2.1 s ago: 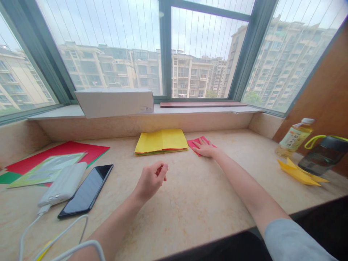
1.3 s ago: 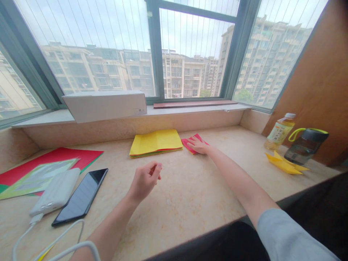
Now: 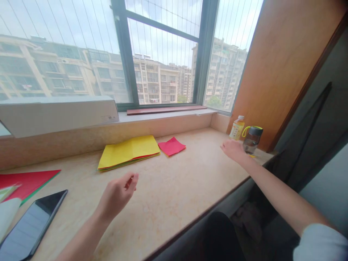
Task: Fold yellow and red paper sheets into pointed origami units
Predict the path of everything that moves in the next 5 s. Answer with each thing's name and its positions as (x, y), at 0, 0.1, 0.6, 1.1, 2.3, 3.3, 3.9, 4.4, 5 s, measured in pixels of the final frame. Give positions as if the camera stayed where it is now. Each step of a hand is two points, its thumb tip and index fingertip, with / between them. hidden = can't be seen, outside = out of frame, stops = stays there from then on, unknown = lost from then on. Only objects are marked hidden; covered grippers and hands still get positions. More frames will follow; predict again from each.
small yellow paper sheet: (223, 153) (220, 152) (207, 150) (132, 178) (127, 185) (123, 175) (123, 172) (124, 182) (122, 184)
left hand: (138, 177)/(135, 186) (140, 178)/(136, 187) (139, 177)/(137, 185) (135, 173)/(141, 172) (131, 171)/(135, 172) (135, 172)/(138, 168) (139, 175)/(144, 169) (132, 171)/(139, 169) (126, 169)/(133, 165)
right hand: (220, 146)/(223, 147) (230, 151)/(234, 152) (211, 148)/(210, 151) (152, 161)/(149, 162) (158, 165)/(152, 163) (155, 168)/(152, 167) (158, 162)/(154, 163) (158, 163)/(152, 167) (159, 163)/(152, 169)

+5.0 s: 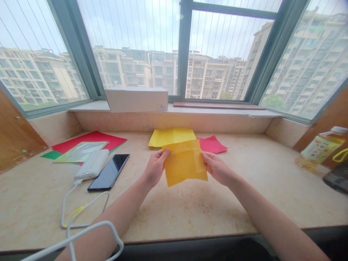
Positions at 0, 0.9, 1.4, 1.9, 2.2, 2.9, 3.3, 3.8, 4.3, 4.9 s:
small yellow paper sheet: (185, 162) (212, 138) (205, 144) (206, 142) (206, 142) (206, 142) (209, 145) (210, 145) (210, 145) (207, 143)
left hand: (172, 150)/(176, 149) (169, 149)/(173, 156) (171, 151)/(175, 159) (171, 151)/(175, 159) (172, 152)/(176, 160) (173, 153)/(177, 160) stops
right hand: (201, 155)/(192, 158) (220, 139)/(217, 141) (205, 140)/(206, 136) (202, 146)/(199, 142) (201, 141)/(200, 140) (201, 143)/(204, 138) (222, 142)/(223, 143) (223, 147)/(226, 141) (223, 148)/(223, 147) (212, 143)/(212, 138)

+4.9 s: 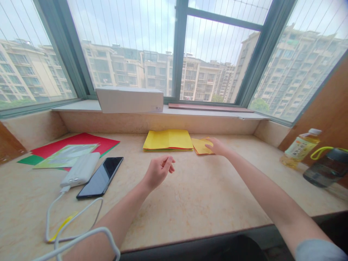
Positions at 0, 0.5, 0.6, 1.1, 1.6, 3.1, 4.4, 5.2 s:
small yellow paper sheet: (202, 146) (202, 146) (202, 146) (202, 146) (202, 146) (202, 146) (202, 146) (203, 139)
left hand: (173, 158)/(175, 165) (173, 159)/(175, 166) (173, 159)/(175, 166) (166, 159)/(167, 165) (161, 158)/(162, 165) (162, 159)/(163, 164) stops
right hand: (206, 145)/(207, 140) (195, 148)/(199, 143) (195, 148)/(199, 143) (204, 148)/(201, 147) (217, 157)/(211, 158) (218, 159)/(212, 160) (199, 155)/(200, 151) (215, 144)/(212, 143)

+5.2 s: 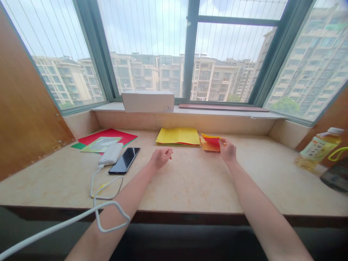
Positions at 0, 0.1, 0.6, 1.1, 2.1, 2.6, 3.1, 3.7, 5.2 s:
small yellow paper sheet: (210, 136) (211, 136) (214, 141) (192, 150) (186, 159) (189, 162) (190, 164) (189, 156) (191, 152)
left hand: (172, 150)/(173, 155) (172, 150)/(173, 155) (173, 150)/(174, 156) (177, 150)/(180, 148) (172, 144)/(177, 146) (180, 154)/(182, 158) (180, 154)/(181, 155) (181, 151)/(181, 153) (182, 161)/(185, 154)
right hand: (220, 140)/(218, 139) (221, 140)/(220, 139) (216, 144)/(217, 145) (206, 143)/(205, 143) (202, 155)/(195, 152) (203, 155)/(198, 156) (203, 146)/(198, 142) (199, 148)/(199, 144) (200, 148)/(201, 142)

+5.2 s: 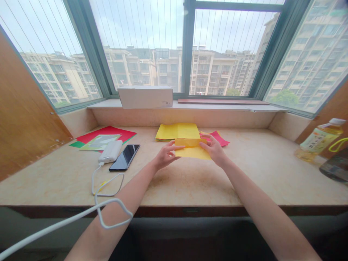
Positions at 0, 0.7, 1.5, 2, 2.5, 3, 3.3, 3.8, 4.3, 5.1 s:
left hand: (182, 157)/(185, 150) (181, 149)/(179, 155) (181, 149)/(181, 140) (180, 147)/(179, 144) (178, 144)/(177, 139) (176, 146)/(181, 147) (182, 149)/(180, 141) (184, 152)/(183, 157) (186, 154)/(185, 158) (192, 155)/(192, 146)
right hand: (200, 143)/(201, 137) (199, 145)/(196, 145) (197, 147)/(194, 141) (199, 146)/(193, 139) (198, 144)/(199, 134) (203, 146)/(200, 147) (202, 145)/(197, 142) (198, 142)/(199, 141) (193, 148)/(193, 144) (190, 149)/(191, 141)

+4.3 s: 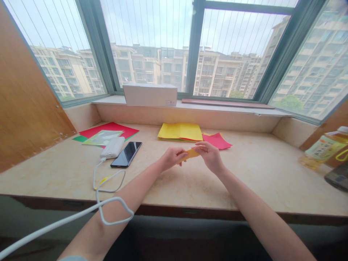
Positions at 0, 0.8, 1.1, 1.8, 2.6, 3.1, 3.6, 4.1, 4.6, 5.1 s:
small yellow paper sheet: (191, 154) (192, 147) (193, 146) (190, 158) (189, 160) (191, 162) (192, 159) (193, 162) (188, 143) (192, 150)
left hand: (189, 154)/(187, 158) (194, 155)/(195, 146) (196, 155)/(197, 148) (193, 154)/(194, 150) (191, 150)/(192, 153) (191, 152)/(192, 158) (189, 149)/(188, 157) (191, 153)/(188, 152) (184, 140)/(184, 142) (192, 153)/(193, 153)
right hand: (196, 148)/(196, 145) (193, 149)/(194, 142) (194, 148)/(193, 142) (194, 149)/(192, 146) (195, 152)/(190, 151) (196, 147)/(194, 151) (193, 149)/(196, 154) (191, 151)/(192, 157) (191, 145)/(190, 143) (196, 145)/(195, 144)

